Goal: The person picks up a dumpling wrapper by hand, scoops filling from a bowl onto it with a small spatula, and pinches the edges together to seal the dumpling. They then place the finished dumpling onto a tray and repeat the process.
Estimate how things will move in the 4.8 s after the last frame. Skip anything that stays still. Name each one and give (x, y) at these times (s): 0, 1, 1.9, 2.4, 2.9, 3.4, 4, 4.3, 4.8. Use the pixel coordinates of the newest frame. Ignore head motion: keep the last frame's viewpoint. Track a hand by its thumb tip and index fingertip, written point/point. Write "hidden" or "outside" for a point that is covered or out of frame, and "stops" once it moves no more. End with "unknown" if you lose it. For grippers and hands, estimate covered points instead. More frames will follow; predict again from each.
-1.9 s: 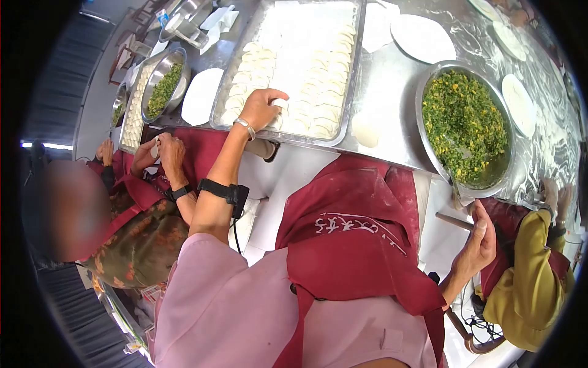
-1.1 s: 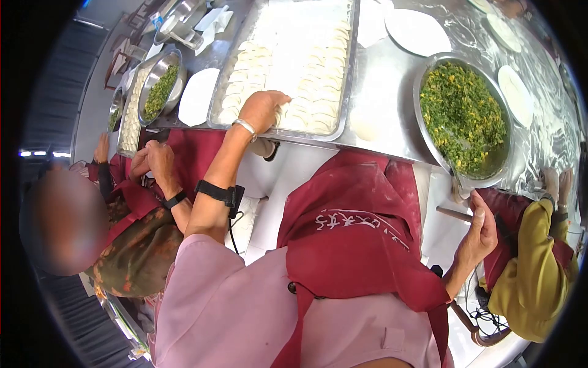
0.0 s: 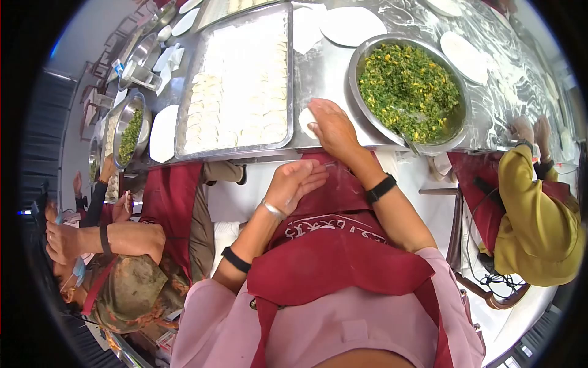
round dough wrapper / dumpling: (309, 122) (338, 158) (346, 175) (358, 192) (359, 184) (352, 167) (351, 109) (376, 95) (381, 101)
small metal spatula: (409, 144) (409, 144) (409, 144) (417, 126) (430, 107) (412, 101) (416, 94) (424, 97) (427, 103)
left hand: (309, 161)/(319, 164) (334, 160)/(341, 153) (343, 172)/(356, 161) (356, 186)/(368, 180) (356, 181)/(368, 171) (349, 164)/(360, 153) (339, 93)/(357, 90) (364, 70)/(385, 72) (368, 73)/(390, 76)
right hand: (314, 124)/(311, 104) (351, 165)/(353, 161) (418, 176)/(421, 167) (414, 131)/(416, 122) (446, 103)/(443, 103) (426, 96)/(421, 96) (440, 103)/(432, 98) (443, 107)/(437, 100) (459, 121)/(451, 113)

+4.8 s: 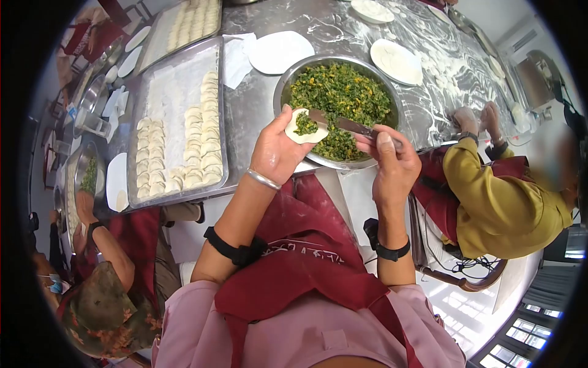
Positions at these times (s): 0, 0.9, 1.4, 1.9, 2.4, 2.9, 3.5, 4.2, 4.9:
round dough wrapper / dumpling: (306, 127) (320, 146) (320, 141) (324, 146) (321, 142) (319, 145) (321, 147) (296, 145) (312, 160)
small metal spatula: (345, 124) (349, 142) (394, 127) (360, 146) (366, 144) (365, 147) (356, 157) (345, 154) hidden
left hand: (286, 105)/(310, 102) (302, 121)/(327, 127) (299, 115)/(325, 119) (304, 120)/(330, 122) (301, 119)/(326, 120) (302, 120)/(324, 123) (305, 124)/(328, 125) (274, 125)/(300, 127) (298, 144)/(322, 141)
right hand: (382, 134)/(374, 127) (383, 139)/(373, 136) (423, 138)/(418, 131) (393, 154)/(388, 145) (406, 155)/(400, 147) (404, 157)/(398, 148) (396, 155)/(387, 151) (359, 156)/(358, 147) (324, 174)/(326, 165)

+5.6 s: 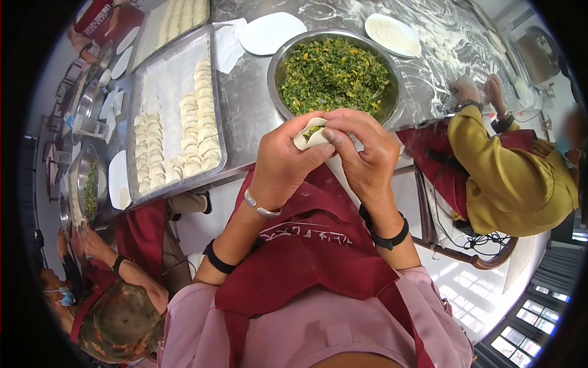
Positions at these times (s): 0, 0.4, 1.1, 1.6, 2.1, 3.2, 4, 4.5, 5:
round dough wrapper / dumpling: (312, 134) (314, 127) (314, 118) (314, 124) (315, 130) (316, 151) (312, 158) (303, 163) (308, 170)
left hand: (330, 146)/(324, 117) (318, 129)/(320, 110) (307, 126)/(307, 105) (314, 131)/(314, 109) (316, 134)/(315, 114) (315, 152)/(327, 123) (309, 167)/(311, 133) (304, 168)/(304, 136) (313, 180)/(319, 142)
right hand: (331, 129)/(332, 124) (335, 122)/(336, 104) (322, 130)/(328, 112) (329, 132)/(331, 117) (325, 137)/(326, 125) (325, 156)/(322, 138) (316, 159)/(319, 147) (308, 167)/(307, 153) (306, 174)/(305, 157)

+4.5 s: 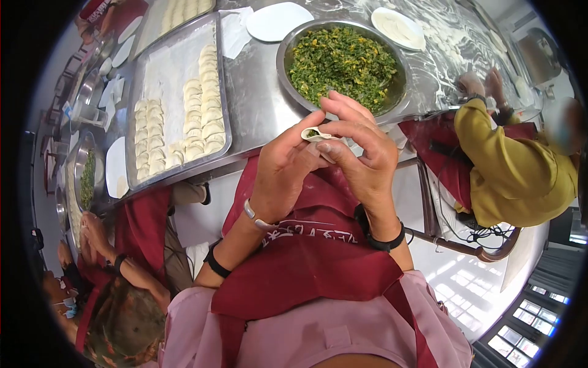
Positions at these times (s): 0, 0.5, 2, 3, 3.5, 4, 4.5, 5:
round dough wrapper / dumpling: (318, 138) (323, 146) (331, 169) (320, 141) (328, 139) (327, 139) (327, 148) (325, 167)
left hand: (320, 143)/(318, 113) (328, 156)/(333, 119) (332, 158)/(332, 125) (318, 146)/(333, 118) (309, 134)/(328, 113) (308, 134)/(328, 109) (299, 126)/(335, 119) (300, 131)/(341, 140)
right hand: (324, 142)/(323, 127) (321, 149)/(322, 131) (318, 158)/(318, 152) (318, 153)/(315, 112) (326, 131)/(327, 99) (334, 129)/(337, 121) (331, 142)/(331, 117) (331, 162)/(323, 151)

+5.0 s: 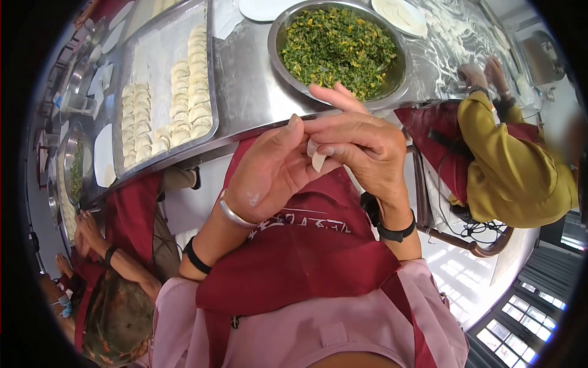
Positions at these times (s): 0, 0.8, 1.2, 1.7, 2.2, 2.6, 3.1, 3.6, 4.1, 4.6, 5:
round dough wrapper / dumpling: (316, 155) (316, 128) (320, 141) (319, 153) (308, 142) (295, 142) (198, 106) (160, 116) (163, 119) (157, 110) (162, 123)
left hand: (288, 114)/(335, 125) (288, 116)/(327, 110) (292, 119)/(333, 126) (291, 121)/(331, 132) (266, 121)/(316, 122) (255, 111)/(310, 114) (202, 108)/(208, 91) (161, 119)/(164, 108) (161, 120)/(167, 110) (154, 116)/(157, 98) (157, 120)/(156, 123)
right hand: (322, 149)/(314, 137) (323, 126)/(319, 117) (320, 130)/(315, 122) (311, 139)/(304, 133) (299, 141)/(297, 116) (286, 144)/(295, 108) (332, 141)/(325, 123) (354, 154)/(348, 149) (349, 151)/(346, 147) (387, 118)/(380, 115) (369, 132)/(364, 130)

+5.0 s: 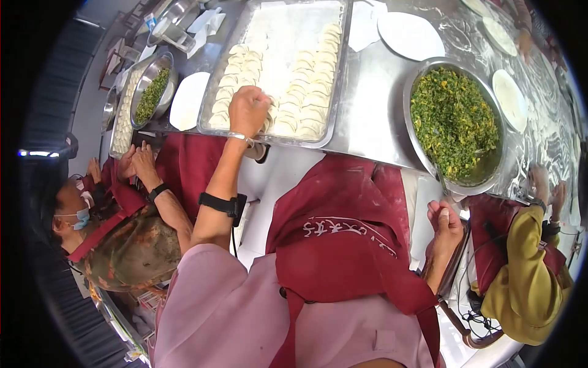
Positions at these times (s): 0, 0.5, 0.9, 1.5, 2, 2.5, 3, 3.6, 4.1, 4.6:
steel bowl of green filling: (454, 125) (454, 125) (454, 125) (454, 125) (458, 120) (452, 107) stops
white plate of dumpling wrappers: (510, 100) (510, 100) (510, 100) (510, 100) (510, 100) (510, 100) (510, 100) (507, 111) (510, 115) (502, 176)
left hand: (266, 101)/(263, 103) (278, 104)/(270, 107) (274, 102)/(271, 105) (293, 90)/(291, 78) (391, 149)/(393, 143) (392, 159)/(399, 154) (393, 158)/(397, 153) (401, 154)/(403, 148) (398, 156)/(401, 151) (391, 160)/(400, 152)
right hand: (445, 208)/(441, 202) (442, 208)/(439, 201) (441, 207)/(438, 201) (484, 188)/(467, 181) (475, 179)/(456, 177) (495, 158)/(483, 160) (527, 122)/(524, 124) (525, 118)/(528, 117) (518, 144)/(516, 143) (499, 206)/(500, 200)

